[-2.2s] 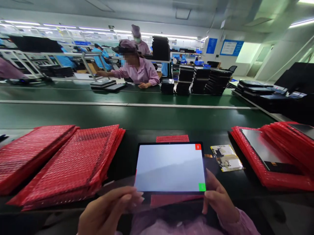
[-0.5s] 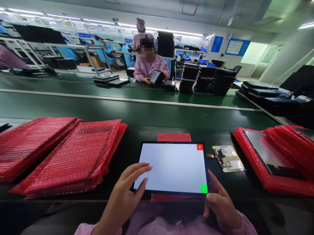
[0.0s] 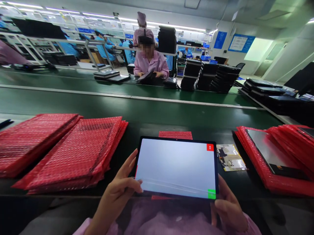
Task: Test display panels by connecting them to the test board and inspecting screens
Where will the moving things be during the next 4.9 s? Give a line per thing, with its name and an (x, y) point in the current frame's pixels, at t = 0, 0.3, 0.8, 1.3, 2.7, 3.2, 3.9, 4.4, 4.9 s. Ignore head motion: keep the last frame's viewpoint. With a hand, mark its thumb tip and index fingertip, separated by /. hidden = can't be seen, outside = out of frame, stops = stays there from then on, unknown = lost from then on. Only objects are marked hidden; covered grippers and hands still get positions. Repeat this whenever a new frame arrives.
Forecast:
tablet display panel: (176, 168) (175, 167) (172, 164) (172, 168) (167, 172) (169, 172) (185, 147) (178, 159) (179, 159)
orange flex cable: (208, 153) (208, 153) (208, 153) (208, 153) (208, 153) (208, 153) (208, 153) (187, 155) (187, 153)
clear protective film: (174, 208) (173, 208) (171, 201) (170, 197) hidden hidden hidden hidden hidden
left hand: (138, 180)/(140, 194) (138, 181)/(138, 195) (138, 180)/(142, 192) (140, 182)/(147, 190) (147, 167)/(146, 159) (145, 165)/(146, 159) (161, 169)/(164, 159) (172, 164)/(173, 154) (173, 166)/(175, 157)
right hand: (215, 205)/(213, 175) (215, 204)/(213, 173) (208, 193)/(206, 168) (207, 189)/(204, 169) (231, 151)/(224, 146) (231, 152)/(224, 146) (203, 171)/(198, 161) (177, 188)/(176, 178) (173, 188)/(171, 180)

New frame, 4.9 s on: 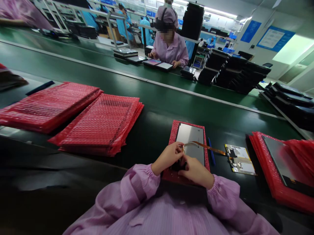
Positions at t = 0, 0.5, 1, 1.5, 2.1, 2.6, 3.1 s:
blue pen: (211, 151) (211, 151) (213, 153) (207, 158) (199, 160) (225, 168) (198, 157)
left hand: (183, 154)/(185, 146) (183, 154)/(185, 145) (181, 147)/(181, 138) (178, 177)/(180, 151) (92, 127)/(77, 125) (83, 120)/(74, 122) unknown
right hand: (180, 173)/(180, 166) (183, 165)/(184, 158) (214, 137)/(211, 134) (194, 151)/(192, 159) (187, 154)/(192, 163) (212, 156)/(211, 162) (186, 150)/(189, 159)

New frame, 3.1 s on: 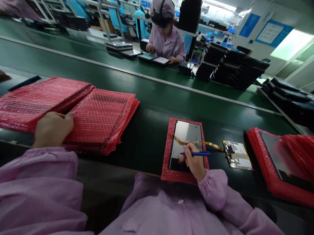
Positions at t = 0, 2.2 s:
orange flex cable: (197, 143) (272, 150)
blue pen: (196, 154) (212, 158)
right hand: (184, 147)/(187, 156) (253, 148)/(261, 144)

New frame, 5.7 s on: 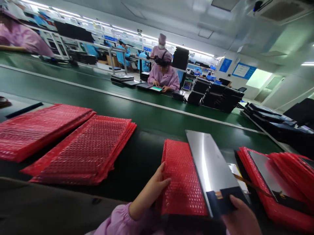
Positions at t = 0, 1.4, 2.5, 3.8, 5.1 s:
tablet display panel: (214, 172) (189, 172) (186, 171) (184, 168) (184, 168)
orange flex cable: (250, 184) (199, 163) (202, 171) (188, 172) (185, 172)
left hand: (173, 180)/(168, 160) (174, 173)/(175, 173) (186, 190)/(191, 188) (175, 206)/(182, 202) (174, 204)/(182, 201)
right hand: (227, 197)/(221, 193) (185, 196)/(179, 189) (189, 185)/(181, 186) (184, 188)/(181, 187) (183, 190)/(178, 189)

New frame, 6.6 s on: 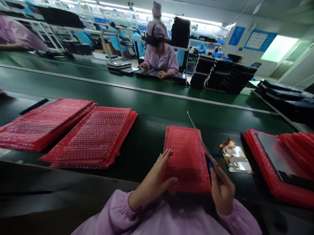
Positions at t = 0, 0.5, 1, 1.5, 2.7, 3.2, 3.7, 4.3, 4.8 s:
tablet display panel: (202, 144) (179, 157) (171, 156) (177, 161) (175, 161) (181, 160) (177, 164) (181, 151) (186, 160)
left hand: (176, 177)/(172, 150) (171, 177)/(173, 184) (164, 179)/(165, 184) (168, 187)/(172, 190) unknown
right hand: (211, 174)/(210, 161) (237, 153)/(228, 161) (234, 154)/(227, 147) (234, 154)/(228, 148) (209, 191)/(207, 167) (210, 190)/(212, 168) (211, 193)/(211, 172) (213, 179)/(212, 163) (221, 188)/(219, 169)

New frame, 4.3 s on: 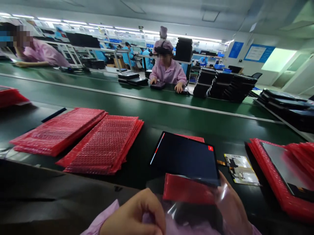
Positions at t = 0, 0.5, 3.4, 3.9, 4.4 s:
tablet display panel: (185, 159) (190, 168) (200, 171) (202, 152) (201, 152)
clear protective film: (185, 204) (187, 210) (200, 210) (190, 203) (194, 201)
left hand: outside (163, 187)/(165, 190) (168, 202)/(169, 210) unknown
right hand: (217, 188)/(216, 172) (226, 198)/(224, 178) (234, 202)/(232, 181) (230, 186)/(232, 169) (233, 189)/(233, 172)

